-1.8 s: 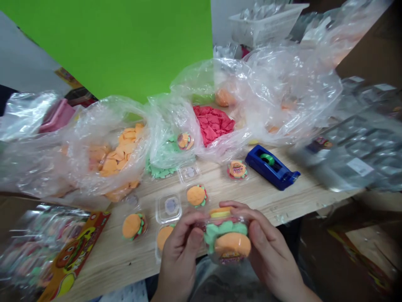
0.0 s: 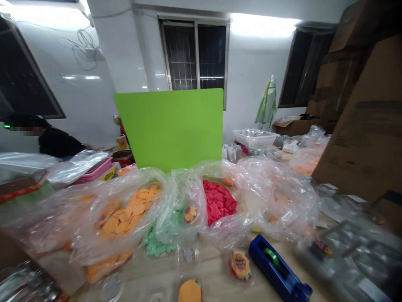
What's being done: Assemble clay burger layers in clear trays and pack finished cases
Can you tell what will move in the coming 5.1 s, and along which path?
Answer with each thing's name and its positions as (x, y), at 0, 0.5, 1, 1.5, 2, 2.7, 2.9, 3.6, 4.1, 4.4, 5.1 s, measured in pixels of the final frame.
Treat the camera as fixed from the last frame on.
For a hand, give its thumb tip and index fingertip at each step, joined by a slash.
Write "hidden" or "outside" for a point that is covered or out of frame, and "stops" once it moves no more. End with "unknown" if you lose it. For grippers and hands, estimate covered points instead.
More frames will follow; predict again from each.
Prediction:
clay burger in clear case: hidden hidden outside (221, 290) (207, 300) (202, 294) (215, 289) (218, 289) (216, 295) outside outside

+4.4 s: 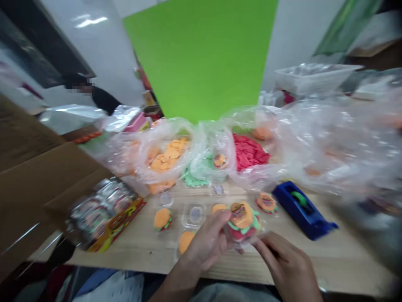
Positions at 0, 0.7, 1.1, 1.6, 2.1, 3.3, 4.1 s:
clay burger in clear case: (242, 223) (165, 209) (142, 203) (119, 198) stops
clay burger in clear case: (219, 210) (219, 210) (219, 210) (218, 212) (247, 230) (237, 212) (234, 214)
left hand: (230, 210)/(245, 215) (157, 213)/(155, 204) unknown
right hand: (253, 241)/(253, 248) (236, 238)/(224, 222) (247, 228)/(243, 218) (228, 214)/(228, 215) (260, 234)/(257, 234) (246, 234)/(246, 205) (251, 232)/(249, 211)

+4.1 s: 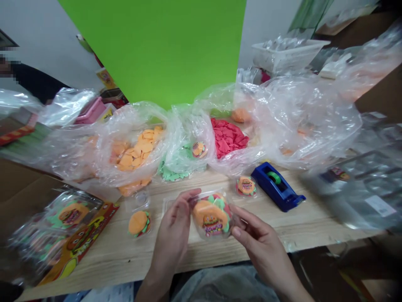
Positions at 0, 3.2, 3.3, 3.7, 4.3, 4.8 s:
clay burger in clear case: (212, 216) (236, 226) (235, 224) (232, 202) (210, 211) (214, 197)
left hand: (189, 202)/(196, 191) (218, 207)/(221, 214) (218, 205)/(221, 212) (222, 200)/(213, 186) (201, 197)/(196, 180) (202, 183)/(211, 179)
right hand: (232, 229)/(228, 206) (253, 223)/(247, 228) (253, 223)/(248, 227) (250, 221)/(249, 220) (313, 199)/(300, 200) (294, 202)/(295, 208)

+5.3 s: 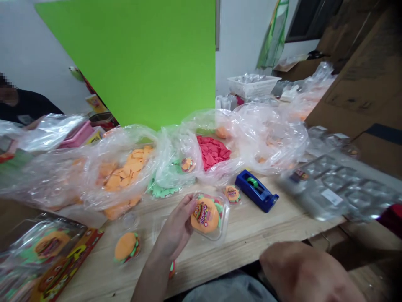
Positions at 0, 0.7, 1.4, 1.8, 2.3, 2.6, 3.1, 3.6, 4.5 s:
clay burger in clear case: (208, 216) (204, 217) (201, 226) (199, 238) outside (17, 242) (26, 238) stops
clay burger in clear case: (171, 268) (171, 268) (171, 268) (171, 268) (171, 268) (171, 268) (168, 265) (205, 243) (206, 255)
left hand: (196, 200)/(203, 196) (193, 198)/(204, 204) (194, 206)/(204, 213) (186, 222)/(199, 231) outside (34, 228)/(24, 228) (158, 212)/(158, 209) (206, 268)/(199, 232) (200, 272)/(207, 254)
right hand: outside (219, 230)/(219, 246) (203, 238)/(221, 245) (201, 254)/(208, 260) unknown

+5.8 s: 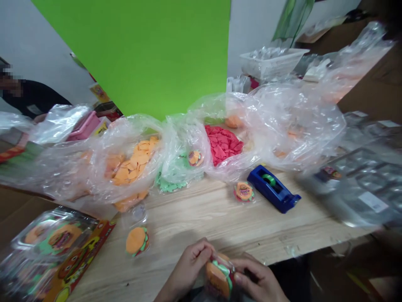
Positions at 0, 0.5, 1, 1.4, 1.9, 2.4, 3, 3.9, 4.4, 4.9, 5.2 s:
clay burger in clear case: (220, 275) (217, 277) (219, 280) (220, 283) (223, 287) (229, 277) (235, 263) (228, 290) (247, 249) (209, 232) (201, 225)
left hand: (212, 247)/(215, 260) (217, 264)/(218, 270) unknown

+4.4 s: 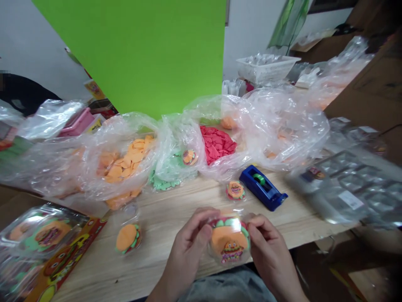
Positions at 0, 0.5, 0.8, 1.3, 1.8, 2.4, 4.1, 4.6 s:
clay burger in clear case: (230, 238) (198, 225) (191, 220) (200, 209) (205, 211) (203, 212) outside outside
clay burger in clear case: (128, 238) (128, 238) (128, 238) (128, 238) (128, 238) (128, 238) (128, 238) (172, 234)
left hand: (209, 225)/(215, 216) (188, 214)/(192, 206) (184, 215)/(190, 208) (189, 198)/(200, 196) (187, 203)/(195, 185) (189, 199)/(208, 197) (12, 274)/outside (157, 221)/(157, 227)
right hand: (249, 228)/(247, 234) (279, 190)/(278, 195) (295, 199)/(289, 203) (280, 212)/(280, 220) (223, 226)/(227, 248) (210, 232)/(210, 246) unknown

